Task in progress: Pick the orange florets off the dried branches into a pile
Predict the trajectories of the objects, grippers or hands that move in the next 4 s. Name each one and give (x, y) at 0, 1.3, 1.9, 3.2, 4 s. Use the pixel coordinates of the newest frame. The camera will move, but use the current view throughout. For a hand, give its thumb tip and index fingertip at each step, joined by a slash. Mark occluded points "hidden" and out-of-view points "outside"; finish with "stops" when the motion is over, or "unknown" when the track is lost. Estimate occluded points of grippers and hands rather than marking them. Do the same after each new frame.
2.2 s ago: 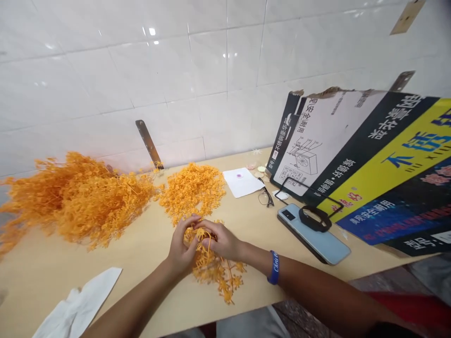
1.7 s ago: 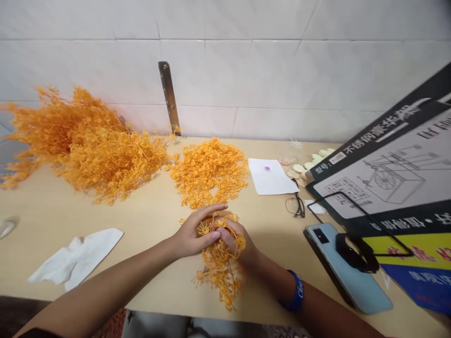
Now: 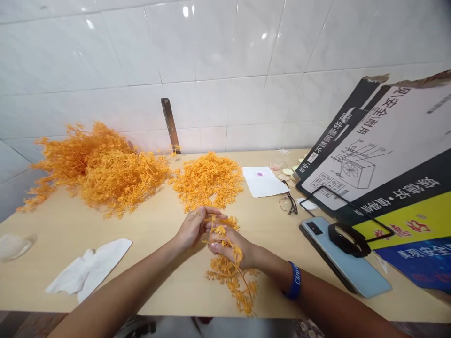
orange dried flower branch: (230, 260) (230, 252) (231, 250) (234, 252) (236, 261)
left hand: (207, 205)/(220, 214) (212, 215)/(220, 198) (216, 217)/(224, 211) (209, 204)/(208, 192) (224, 232)/(236, 228)
right hand: (210, 246)/(222, 254) (216, 228)/(225, 241) (215, 227)/(225, 240) (220, 220)/(223, 233) (218, 225)/(222, 250)

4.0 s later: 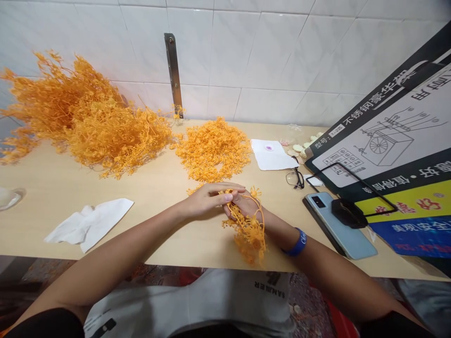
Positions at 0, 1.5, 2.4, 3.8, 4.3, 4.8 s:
orange dried flower branch: (246, 223) (248, 219) (251, 222) (248, 222) (245, 223) (248, 232)
left hand: (237, 196)/(246, 194) (235, 195)/(239, 180) (233, 186)/(231, 194) (236, 192)/(243, 189) (224, 172)/(225, 188) (223, 178)/(225, 194)
right hand: (231, 189)/(228, 214) (228, 194)/(219, 195) (223, 194)/(231, 211) (222, 193)/(223, 211) (220, 206)/(227, 216) (218, 215)/(223, 222)

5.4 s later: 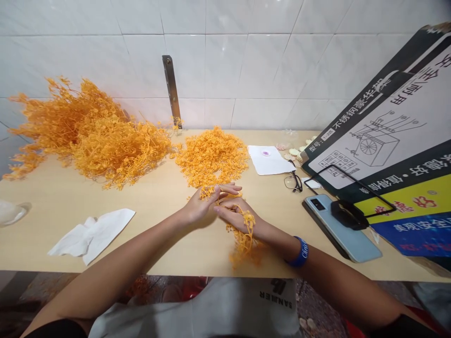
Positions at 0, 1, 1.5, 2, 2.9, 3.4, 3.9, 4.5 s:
orange dried flower branch: (242, 223) (246, 227) (246, 225) (250, 231) (243, 223) (249, 219) (250, 216) (248, 224)
left hand: (223, 186)/(239, 197) (213, 172)/(214, 166) (213, 174)/(222, 177) (226, 193)/(243, 191) (224, 191)/(221, 210) (230, 201)/(223, 203) (228, 195)/(218, 199) (228, 189)/(220, 189)
right hand: (212, 208)/(230, 219) (224, 202)/(241, 215) (230, 194)/(220, 198) (221, 200)/(226, 210) (222, 198)/(226, 197) (227, 187)/(231, 194) (228, 182)/(233, 191) (220, 194)/(222, 198)

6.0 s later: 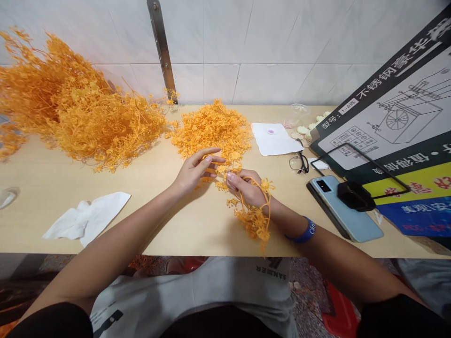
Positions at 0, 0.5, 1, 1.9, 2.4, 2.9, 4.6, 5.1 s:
orange dried flower branch: (252, 207) (255, 212) (249, 210) (249, 209) (258, 205) (267, 200) (223, 207) (267, 197)
left hand: (216, 156)/(220, 151) (217, 158)/(215, 169) (224, 165)/(236, 164) (224, 163)/(225, 176) (216, 158)/(219, 153) (210, 158)/(215, 154) (219, 176)/(223, 177) (232, 181)/(233, 176)
right hand: (226, 173)/(234, 189) (223, 186)/(234, 199) (218, 184)/(233, 196) (215, 191)/(234, 202) (231, 166)/(227, 179) (239, 160)/(234, 144) (176, 180)/(171, 178) (257, 147)/(236, 160)

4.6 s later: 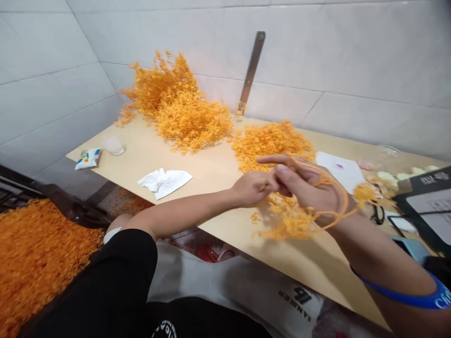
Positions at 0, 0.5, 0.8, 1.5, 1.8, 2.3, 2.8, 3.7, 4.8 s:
orange dried flower branch: (307, 205) (330, 223) (318, 226) (333, 222) (334, 226) (335, 227) (338, 227) (345, 227) (335, 222)
left hand: (275, 186)/(278, 189) (293, 194)/(292, 191) (295, 222)/(301, 206) (288, 164)/(289, 160) (273, 161)/(277, 156) (213, 284)/(211, 282) (246, 206)/(246, 205) (308, 171)/(311, 169) (300, 174)/(304, 171)
right hand: (271, 172)/(258, 170) (336, 173)/(303, 178) (330, 174)/(307, 179) (343, 170)/(324, 181) (360, 171)/(331, 181) (363, 176)/(333, 183) unknown

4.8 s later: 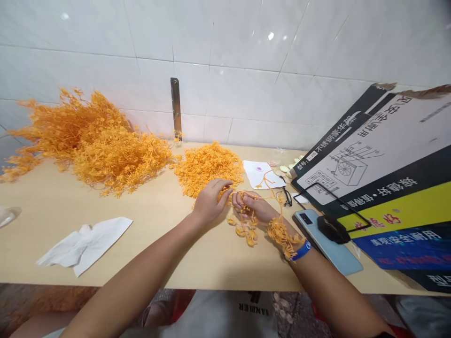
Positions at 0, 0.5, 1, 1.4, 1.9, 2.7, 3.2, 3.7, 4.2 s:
orange dried flower branch: (262, 223) (262, 227) (255, 226) (256, 226) (254, 227) (259, 228) (262, 219) (254, 220) (252, 226)
left hand: (230, 189)/(233, 186) (240, 200)/(238, 198) (231, 189)/(232, 193) (237, 194)/(238, 186) (236, 189)/(244, 192) (220, 181)/(225, 173) (234, 191)/(239, 192) (237, 192)/(244, 191) (222, 175)/(224, 191)
right hand: (242, 197)/(242, 207) (240, 186)/(239, 202) (234, 192)/(231, 204) (233, 192)/(235, 205) (233, 195)/(234, 210) (246, 192)/(247, 202) (254, 184)/(254, 194) (229, 203)/(231, 209) (229, 214)/(238, 223)

